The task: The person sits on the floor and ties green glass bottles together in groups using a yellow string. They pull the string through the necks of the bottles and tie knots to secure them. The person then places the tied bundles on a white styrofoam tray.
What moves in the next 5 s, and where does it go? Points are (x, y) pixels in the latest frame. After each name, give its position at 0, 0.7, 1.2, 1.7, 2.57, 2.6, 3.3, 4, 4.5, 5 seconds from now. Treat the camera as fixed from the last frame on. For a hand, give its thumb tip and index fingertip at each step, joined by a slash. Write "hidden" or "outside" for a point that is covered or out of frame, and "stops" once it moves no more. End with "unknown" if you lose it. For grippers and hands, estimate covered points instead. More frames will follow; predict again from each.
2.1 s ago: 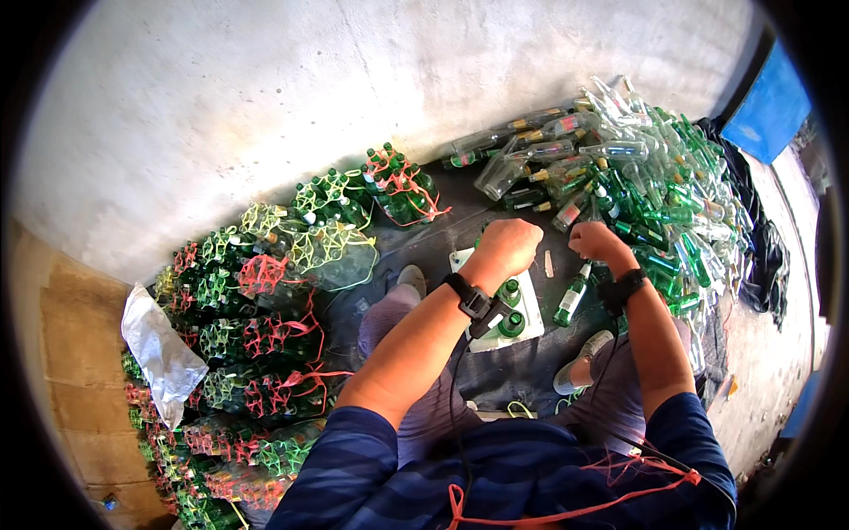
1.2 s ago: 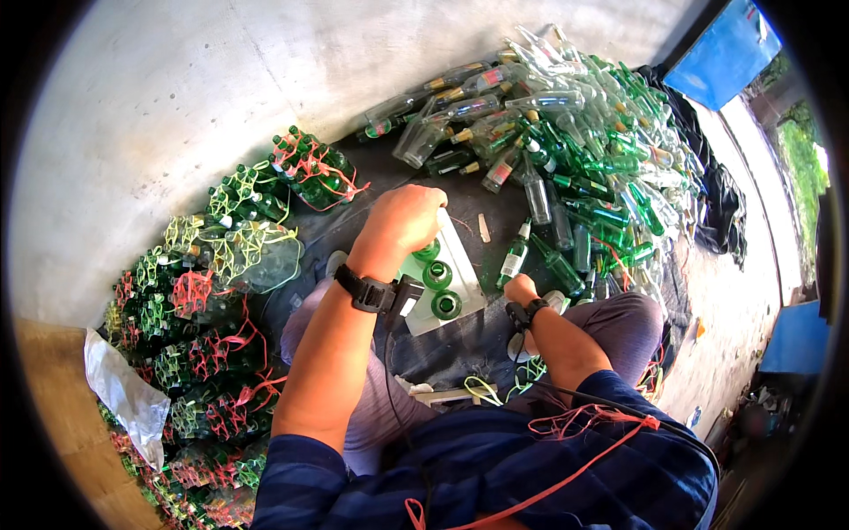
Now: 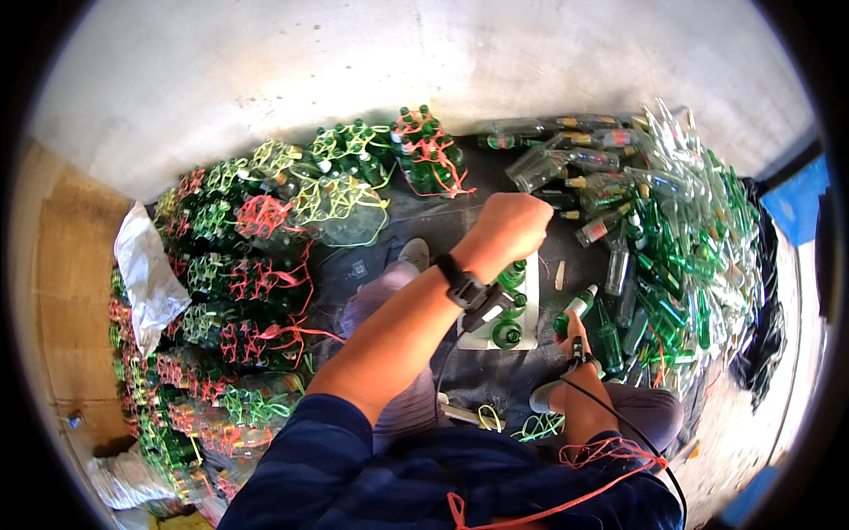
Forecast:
green glass bottle with white label: (574, 311) (588, 187) (536, 230) (484, 265) (470, 317) (470, 317) (485, 323) (484, 319) stops
left hand: (537, 235)/(534, 225) (555, 141)/(544, 124) (515, 117)/(514, 145) (511, 197)/(475, 189) (467, 304)/(465, 294) (468, 305)/(466, 295) (486, 312)/(468, 305) (489, 315)/(467, 311) (487, 322)/(469, 304) (486, 246)/(482, 229)
right hand: (566, 309)/(565, 318) (618, 253)/(625, 219) (544, 288)/(568, 238) (577, 276)/(577, 260) (586, 292)/(588, 278) (586, 292)/(588, 278) (588, 295)/(589, 281) (587, 296)/(590, 281) (635, 275)/(635, 260) (632, 251)/(634, 243)

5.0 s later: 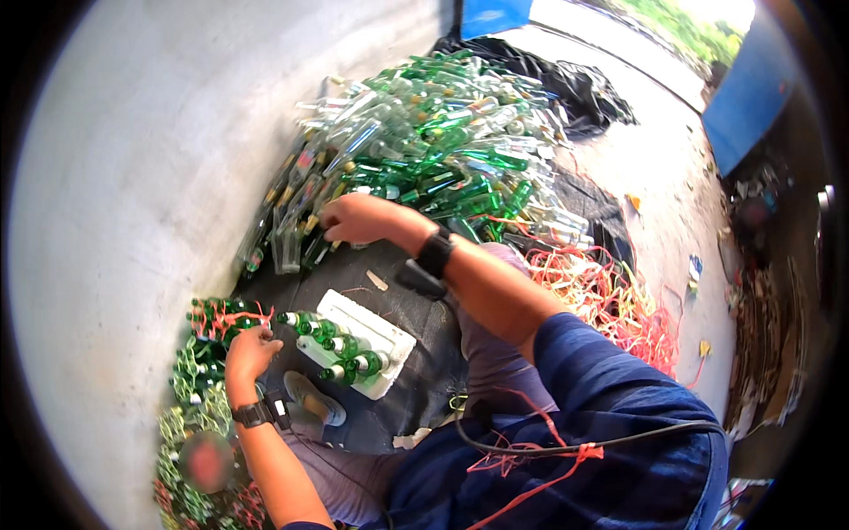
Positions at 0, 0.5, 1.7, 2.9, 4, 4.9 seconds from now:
green glass bottle: hidden hidden (457, 199) (424, 182) (214, 284) (304, 365)
left hand: (278, 345)/(269, 339) (248, 336)/(247, 328) (267, 326)/(262, 318) (262, 293)/(255, 286) (177, 320)/(186, 320) (283, 339)/(276, 346)
right hand: (331, 236)/(331, 229) (344, 183)/(341, 179) (468, 195)/(469, 191) (442, 204)/(439, 177) (302, 244)/(279, 216) (329, 243)/(321, 228)

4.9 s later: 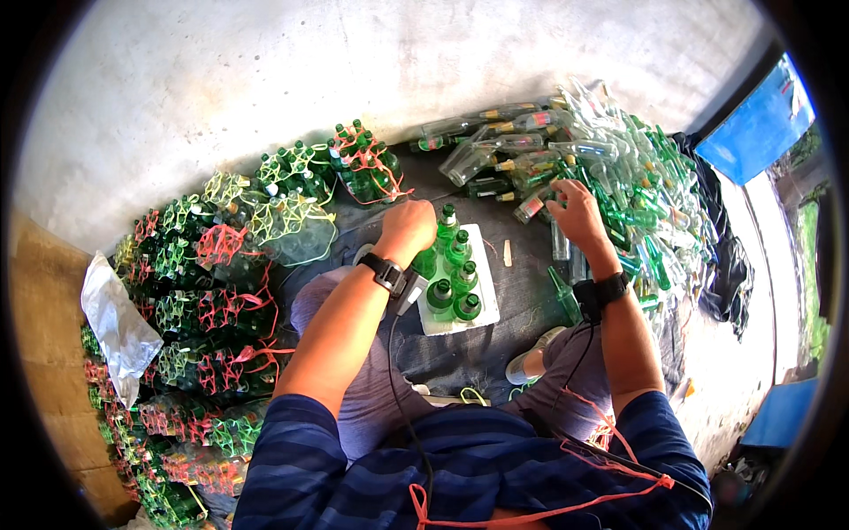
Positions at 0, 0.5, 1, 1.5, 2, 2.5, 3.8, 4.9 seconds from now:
green glass bottle: hidden hidden hidden hidden hidden (597, 274) (496, 160) (409, 226)
left hand: (432, 225)/(418, 223) (438, 248)/(429, 246) (446, 257)/(435, 246) (449, 238)/(439, 226) (455, 236)/(446, 221) (456, 231)/(449, 218) (475, 155)/(465, 144) (414, 193)/(398, 187)
right hand: (552, 204)/(554, 187) (555, 206)/(560, 196) (562, 206)/(566, 202) (604, 205)/(606, 200) (597, 273)/(598, 273) (581, 294)/(582, 293) (520, 177)/(520, 139) (529, 206)/(530, 195)

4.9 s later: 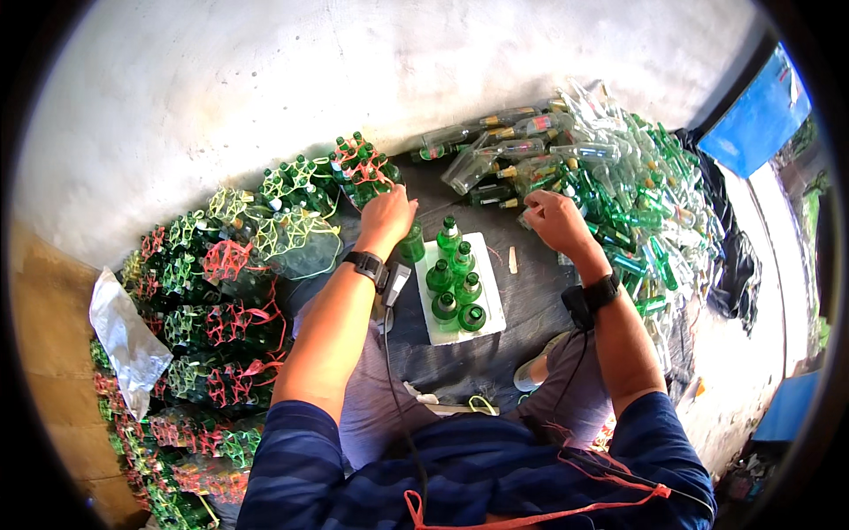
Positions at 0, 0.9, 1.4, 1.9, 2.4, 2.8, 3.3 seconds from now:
green glass bottle: (411, 240) (432, 256) stops
left hand: (415, 206)/(398, 201) (436, 243)/(418, 236) (437, 247)/(424, 236) (433, 252)/(428, 232) (430, 230)/(422, 209) stops
right hand: (530, 215)/(530, 204) (528, 235)/(530, 226) (526, 241)/(528, 232) (524, 247)/(523, 240) (528, 261)/(527, 255) (536, 272)/(534, 266) (547, 277)/(543, 272)

